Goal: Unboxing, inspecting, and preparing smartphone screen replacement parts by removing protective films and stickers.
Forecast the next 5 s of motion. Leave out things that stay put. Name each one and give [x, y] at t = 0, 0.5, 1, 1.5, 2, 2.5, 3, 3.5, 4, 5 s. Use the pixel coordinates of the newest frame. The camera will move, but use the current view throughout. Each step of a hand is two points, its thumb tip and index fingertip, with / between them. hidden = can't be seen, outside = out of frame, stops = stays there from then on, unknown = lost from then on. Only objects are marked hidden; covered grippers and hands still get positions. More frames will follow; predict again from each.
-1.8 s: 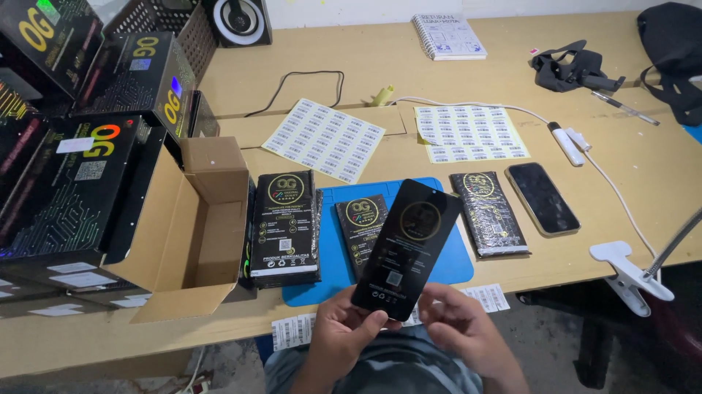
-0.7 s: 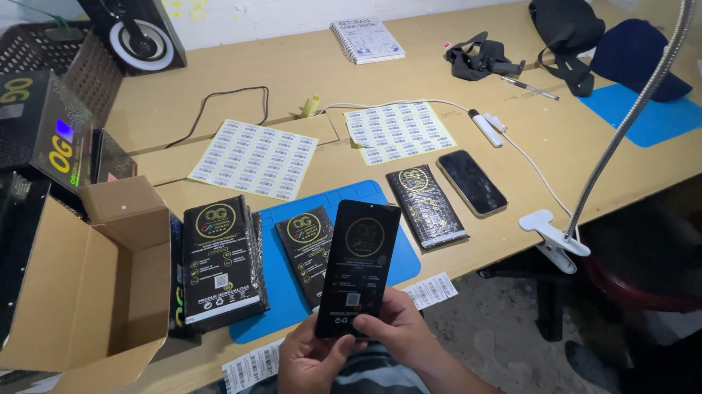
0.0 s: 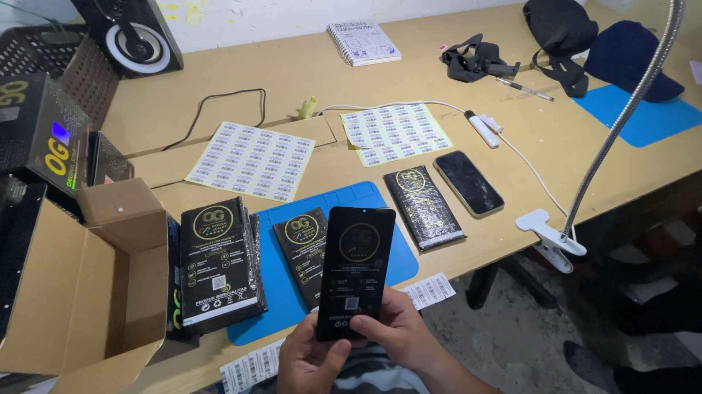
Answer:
phone screen with orange flex cable: [355, 274] [356, 275] [359, 273] [356, 279] [356, 279] [319, 270] [324, 268] [318, 266] [287, 263] [296, 271]
left hand: [350, 337]/[348, 312] [351, 331]/[352, 311] [353, 331]/[353, 305] [351, 333]/[351, 312] [351, 334]/[350, 311] [331, 327]/[327, 309] [334, 325]/[331, 301] [333, 324]/[332, 304] [320, 321]/[313, 309] [328, 325]/[321, 310]
right hand: [354, 318]/[348, 303] [361, 307]/[353, 298] [369, 269]/[361, 255] [377, 263]/[355, 261] [391, 255]/[356, 259] [362, 281]/[350, 251] [344, 299]/[329, 293] [361, 283]/[329, 277] [335, 316]/[321, 287] [344, 314]/[323, 286]

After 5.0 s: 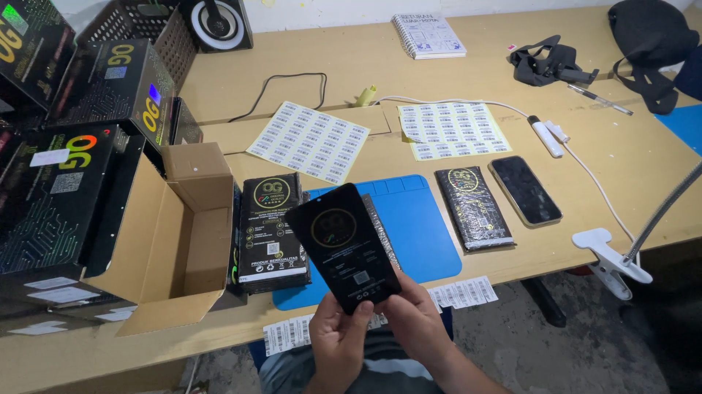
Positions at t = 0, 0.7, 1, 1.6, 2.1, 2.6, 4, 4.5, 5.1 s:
phone screen with orange flex cable: [343, 247] [381, 246] [353, 255] [327, 252] [333, 252] [339, 256] [364, 263] [384, 273] [364, 252]
small white barcode sticker: hidden hidden hidden hidden hidden hidden [368, 255] [386, 259] [364, 243]
left hand: [368, 303]/[363, 288] [380, 319]/[360, 267] [359, 305]/[352, 257] [337, 315]/[313, 254] [347, 323]/[319, 254] [348, 325]/[318, 256] [361, 314]/[353, 274] [370, 321]/[365, 268] [340, 311]/[363, 262]
right hand: [385, 295]/[368, 266] [383, 301]/[372, 281] [350, 335]/[360, 276] [375, 360]/[371, 361] [394, 377]/[389, 381] [506, 285]/[512, 289] [361, 258]/[389, 261] [368, 263]/[405, 185] [451, 348]/[420, 334]

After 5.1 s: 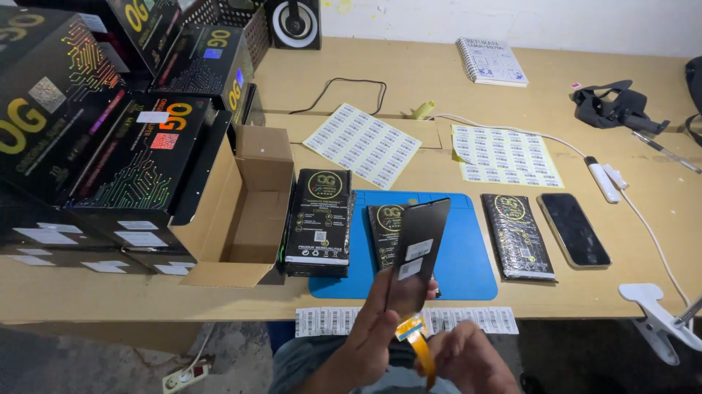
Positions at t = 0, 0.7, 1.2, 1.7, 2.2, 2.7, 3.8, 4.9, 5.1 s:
phone screen with orange flex cable: [417, 258] [545, 304] [579, 270] [550, 250] [565, 275] [573, 268] hidden hidden hidden
black OG bubble pouch: [387, 239] [387, 239] [400, 243] [407, 253] [426, 284] [446, 310] [448, 300] [518, 239] [522, 237]
black OG bubble pouch: [320, 217] [320, 217] [320, 217] [320, 217] [320, 217] [320, 217] [320, 217] [319, 250] [343, 271]
left hand: [389, 310]/[412, 268] [465, 301]/[453, 252] [427, 297]/[418, 310] [411, 284]/[401, 244] [421, 322]/[412, 245] [441, 341]/[448, 273] [453, 348]/[414, 252] [324, 295]/[317, 287] [326, 314]/[326, 308]
right hand: [489, 371]/[453, 351] [531, 321]/[541, 296] [560, 286]/[571, 263] [537, 263]/[537, 256] [557, 294]/[552, 275] [541, 295]/[539, 280] [457, 380]/[459, 279] [523, 256]/[532, 238] [543, 275]/[537, 267]

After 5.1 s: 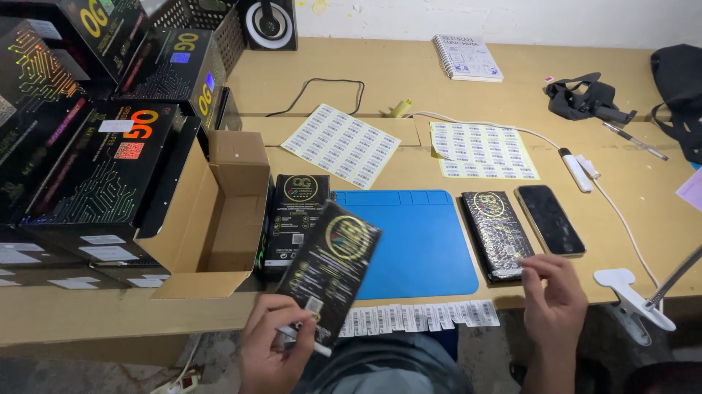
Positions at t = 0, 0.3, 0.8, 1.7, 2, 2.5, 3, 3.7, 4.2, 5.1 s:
black OG bubble pouch: [327, 276] [420, 324] [433, 317] [407, 258] [407, 262] [416, 246] stops
phone screen with orange flex cable: hidden hidden hidden [583, 274] [565, 275] [488, 310] [377, 235] [367, 245] [349, 236] [383, 259]
left hand: [310, 320]/[310, 314] [378, 347]/[379, 344] [415, 353]/[408, 285] [428, 319]/[399, 252] [388, 309]/[403, 286] [419, 313]/[461, 300] [384, 315]/[378, 246] [373, 318]/[366, 245] [350, 290]/[343, 232] [390, 314]/[366, 258]
right hand: [526, 269]/[519, 261] [494, 316]/[490, 291] [493, 318]/[475, 300] [624, 299]/[625, 279] [602, 296]/[598, 276] [522, 298]/[523, 284] [453, 330]/[438, 335] [417, 359]/[384, 327] outside [399, 340]/[392, 318]

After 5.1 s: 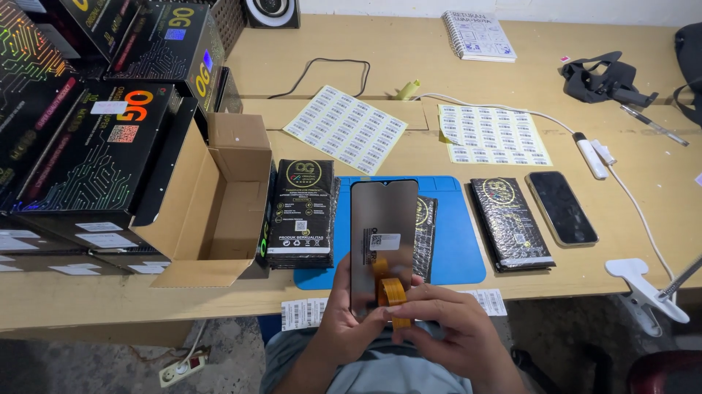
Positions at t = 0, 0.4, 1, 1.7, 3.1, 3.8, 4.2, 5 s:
phone screen with orange flex cable: [383, 247] [379, 245] [367, 237] [378, 241] [402, 261] [447, 312] [454, 315] [426, 273]
left hand: [390, 303]/[365, 246] [381, 301]/[362, 245] [372, 284]/[354, 231] [384, 285]/[360, 238] [405, 317]/[406, 248] [429, 359]/[448, 288] [430, 363]/[449, 290] [420, 326]/[399, 247]
right hand: [398, 330]/[391, 308] [428, 327]/[427, 271] [413, 323]/[410, 310] [409, 304]/[418, 268] [420, 336]/[417, 345] [510, 277]/[496, 278] [524, 286]/[461, 253] [466, 266]/[475, 227]

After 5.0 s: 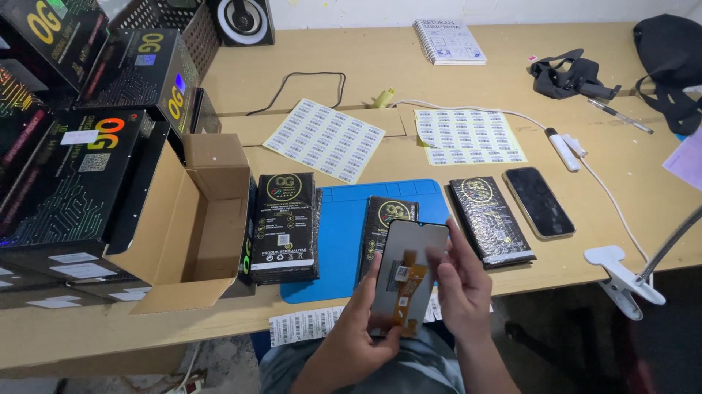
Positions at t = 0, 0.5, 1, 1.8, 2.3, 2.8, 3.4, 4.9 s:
phone screen with orange flex cable: [407, 277] [408, 275] [416, 277] [382, 329] [379, 333] [423, 283] [428, 275] [380, 237]
left hand: [404, 330]/[379, 252] [411, 336]/[397, 266] [423, 360]/[438, 346] [386, 343]/[386, 340] [357, 334]/[358, 319] [377, 349]/[400, 328] [402, 334]/[403, 322] [370, 304]/[367, 287]
right hand: [445, 266]/[452, 228] [414, 268]/[425, 223] [416, 273]/[402, 231] [389, 331]/[365, 279] [382, 341]/[365, 285] [426, 280]/[429, 243] [432, 271]/[454, 223] [350, 349]/[347, 344]

